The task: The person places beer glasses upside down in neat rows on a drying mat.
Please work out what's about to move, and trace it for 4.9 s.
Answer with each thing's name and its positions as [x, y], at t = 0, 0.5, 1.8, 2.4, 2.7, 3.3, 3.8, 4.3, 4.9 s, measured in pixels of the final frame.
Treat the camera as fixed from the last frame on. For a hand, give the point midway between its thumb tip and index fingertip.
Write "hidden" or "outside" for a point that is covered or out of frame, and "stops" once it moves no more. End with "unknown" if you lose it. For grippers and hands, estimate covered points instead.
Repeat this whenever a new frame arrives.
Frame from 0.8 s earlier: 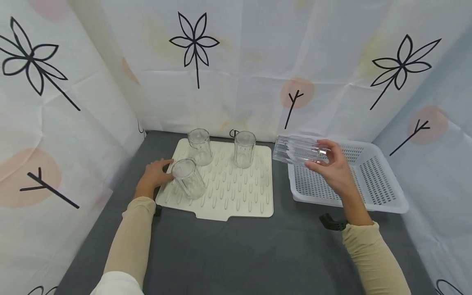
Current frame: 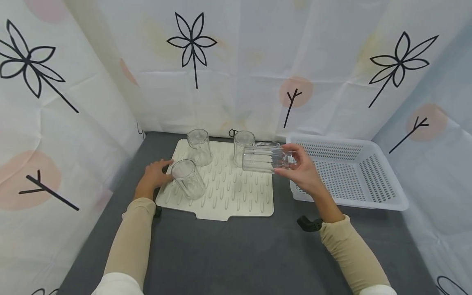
clear beer glass: [267, 158] [255, 164] [241, 175] stops
right hand: [278, 160] [267, 164] [249, 175] [246, 176] [246, 175] [249, 174] [250, 174] [247, 175] [241, 178]

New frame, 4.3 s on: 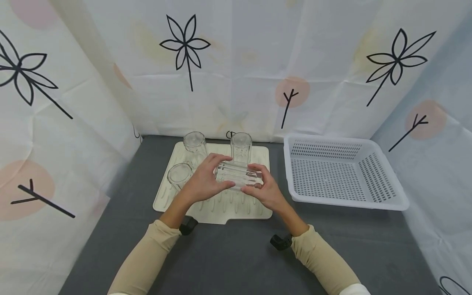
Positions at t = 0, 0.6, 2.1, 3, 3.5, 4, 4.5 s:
left hand: [232, 172] [233, 174] [164, 153] [168, 170] stops
right hand: [244, 178] [238, 180] [234, 183] [237, 182] stops

